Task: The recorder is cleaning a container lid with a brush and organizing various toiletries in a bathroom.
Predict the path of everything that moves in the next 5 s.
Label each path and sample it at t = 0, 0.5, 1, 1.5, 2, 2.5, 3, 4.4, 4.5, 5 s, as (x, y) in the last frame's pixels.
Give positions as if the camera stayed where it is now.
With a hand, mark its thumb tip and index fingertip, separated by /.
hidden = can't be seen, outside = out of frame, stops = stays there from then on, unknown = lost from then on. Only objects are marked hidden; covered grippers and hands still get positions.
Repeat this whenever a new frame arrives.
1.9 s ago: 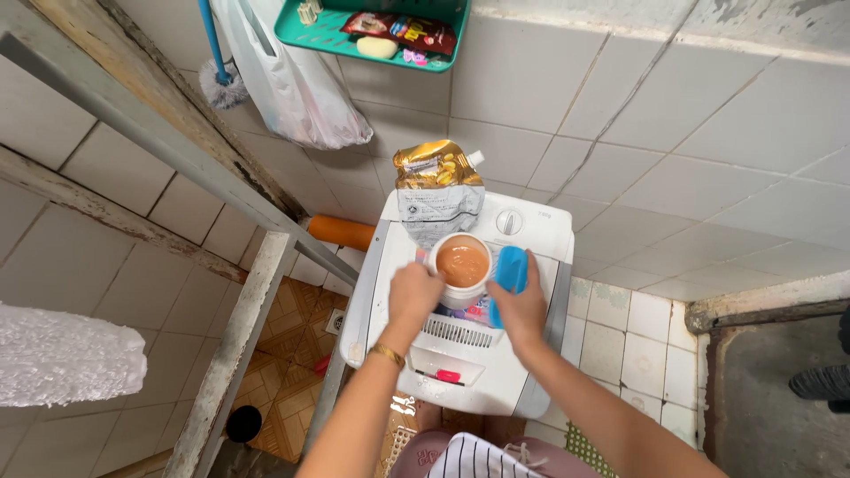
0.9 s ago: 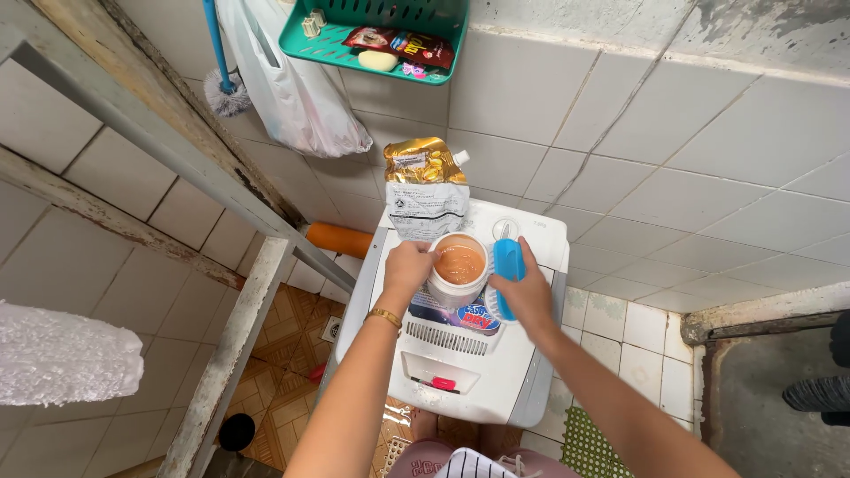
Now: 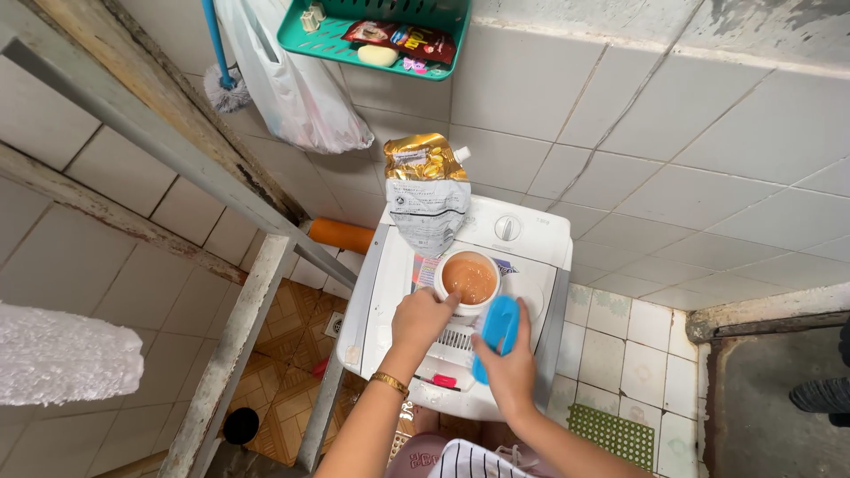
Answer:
blue scrub brush: (497, 335) (492, 328) (509, 312) (496, 333) (495, 344) (495, 336) (520, 311) (498, 322) (468, 329) (472, 314)
left hand: (459, 296)/(442, 310) (470, 296)/(450, 328) (449, 263)/(437, 246) (458, 291)/(441, 293) (462, 278)/(433, 275) (445, 278)/(438, 279) (458, 268)/(443, 291) (458, 255)/(453, 248) stops
right hand: (477, 334)/(526, 297) (469, 333)/(515, 293) (489, 317)/(533, 273) (477, 336)/(521, 296) (472, 353)/(512, 308) (476, 336)/(519, 298) (498, 311)/(544, 271) (480, 332)/(517, 308) (469, 339)/(488, 306) (482, 334)/(463, 308)

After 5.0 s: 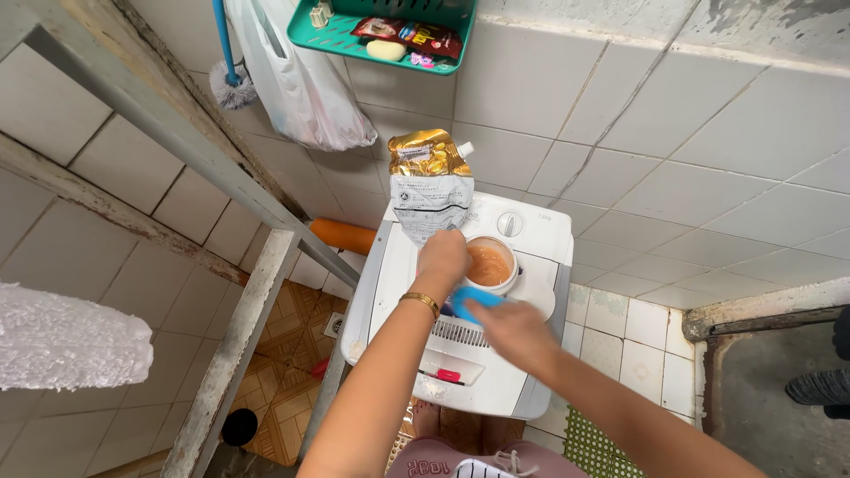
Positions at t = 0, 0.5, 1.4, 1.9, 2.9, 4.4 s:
blue scrub brush: (478, 307) (514, 323) (487, 310) (497, 366) (439, 433) outside
round white lid: (537, 296) (537, 296) (537, 296) (537, 296) (492, 349) hidden
left hand: (458, 253)/(458, 249) (460, 257)/(463, 255) (459, 259)/(456, 261) (463, 330)/(492, 336) (441, 419)/(417, 410) outside
right hand: (487, 327)/(469, 300) (529, 344)/(511, 314) (494, 335)/(482, 291) (506, 341)/(484, 348) (486, 356)/(493, 301) outside

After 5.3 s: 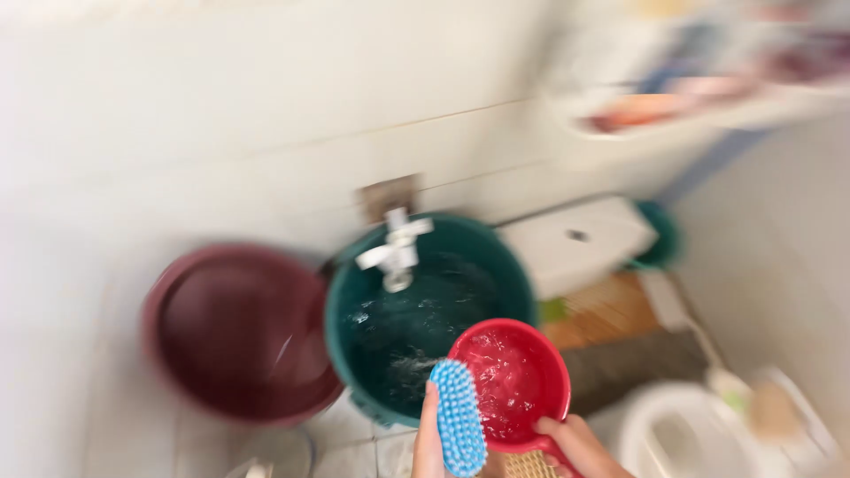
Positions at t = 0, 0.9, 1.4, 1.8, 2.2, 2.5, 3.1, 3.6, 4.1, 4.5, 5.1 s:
blue scrub brush: (458, 417) outside outside outside hidden hidden hidden outside outside hidden hidden
red plastic water dipper: (509, 385) outside outside outside outside outside hidden hidden hidden hidden hidden
left hand: (428, 383)/(461, 377) outside unknown
right hand: (538, 425)/(534, 439) outside outside outside outside outside unknown

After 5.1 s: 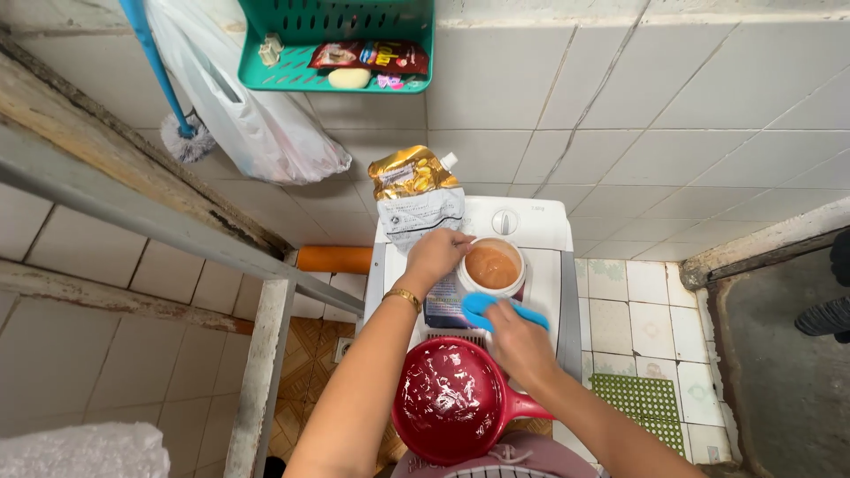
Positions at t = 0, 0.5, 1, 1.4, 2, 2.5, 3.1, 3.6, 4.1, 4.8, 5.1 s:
blue scrub brush: (502, 313) (493, 302) (489, 298) (487, 298) (500, 304) (554, 279) (532, 251) (541, 248) (517, 232) (504, 231) (458, 252)
left hand: (471, 246)/(473, 240) (466, 246)/(470, 242) (465, 248)/(468, 245) (467, 251)/(466, 248) (472, 252)/(472, 247) (478, 254)/(479, 245) (481, 251)/(485, 240) (485, 253)/(467, 253) (476, 261)/(464, 258) (480, 263)/(466, 256) (474, 273)/(475, 267)
right hand: (498, 335)/(488, 315) (496, 325)/(481, 298) (489, 315)/(479, 296) (476, 311)/(468, 295) (502, 318)/(512, 301) (538, 264)/(551, 258) (520, 255)/(527, 231) (528, 251)/(529, 229) (510, 244)/(505, 219) (496, 247)/(490, 221) (461, 268)/(450, 244)

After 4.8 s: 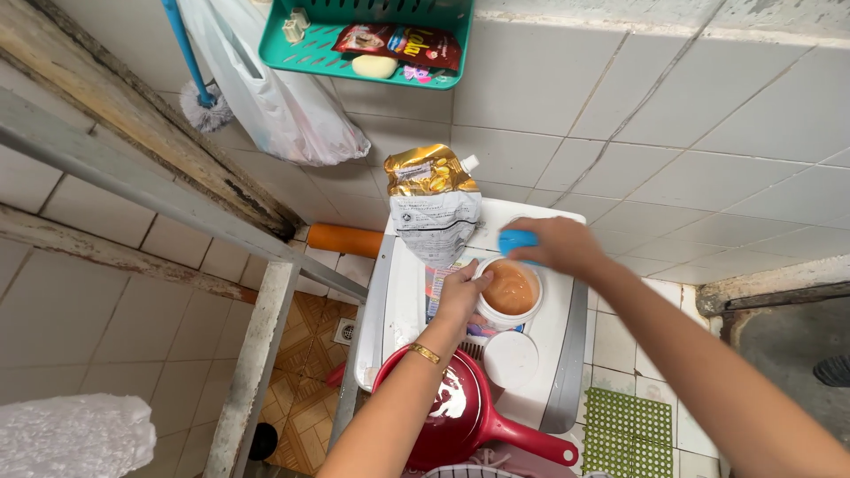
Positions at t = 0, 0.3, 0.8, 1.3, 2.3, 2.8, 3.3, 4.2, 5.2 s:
blue scrub brush: (521, 244) (470, 260) (487, 252) (500, 257) (559, 349) (570, 359) (542, 366) (503, 363) (431, 362)
round white lid: (510, 358) (510, 358) (510, 358) (510, 358) (510, 358) (532, 366) (440, 410) (432, 390) (381, 387)
left hand: (491, 274)/(478, 263) (483, 282)/(486, 275) (491, 275)/(478, 261) (490, 275)/(480, 257) (526, 308)/(474, 322) (515, 370)/(500, 331) (414, 423)/(431, 413) (424, 415)/(442, 378) (370, 366)/(376, 361)
right hand: (510, 260)/(507, 232) (471, 278)/(462, 251) (481, 267)/(475, 241) (496, 268)/(487, 240) (541, 365)/(560, 349) (554, 372)/(569, 358) (531, 388)/(547, 373) (502, 384)/(512, 363) (421, 383)/(422, 327)

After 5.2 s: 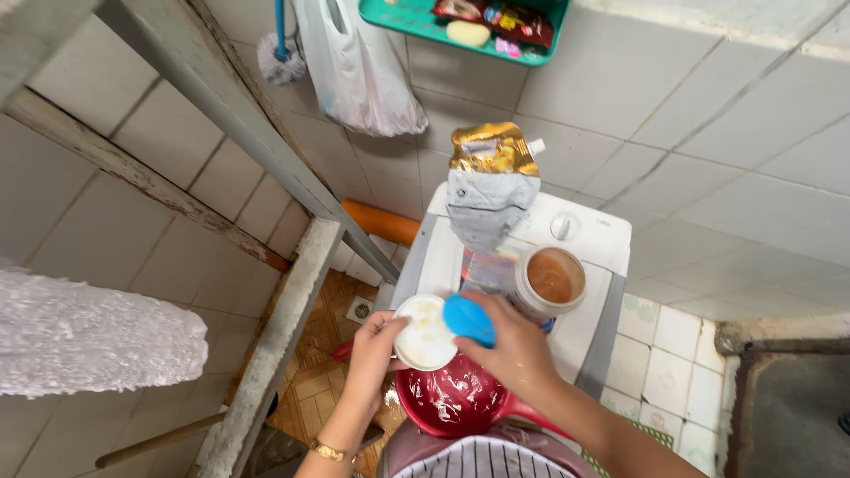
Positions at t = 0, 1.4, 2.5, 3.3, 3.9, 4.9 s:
blue scrub brush: (470, 321) (397, 258) (405, 260) (423, 262) (405, 301) (423, 302)
round white lid: (425, 332) (385, 277) (403, 281) (401, 276) (391, 284) (395, 284)
left hand: (403, 321)/(407, 320) (355, 245)/(387, 230) (373, 250)/(402, 232) (386, 254)/(400, 218) (375, 269)/(390, 232) (380, 267)/(390, 228)
right hand: (458, 339)/(466, 288) (398, 280)/(392, 240) (400, 282)/(412, 253) (418, 265)/(433, 245) (404, 298)/(418, 272) (424, 293)/(438, 272)

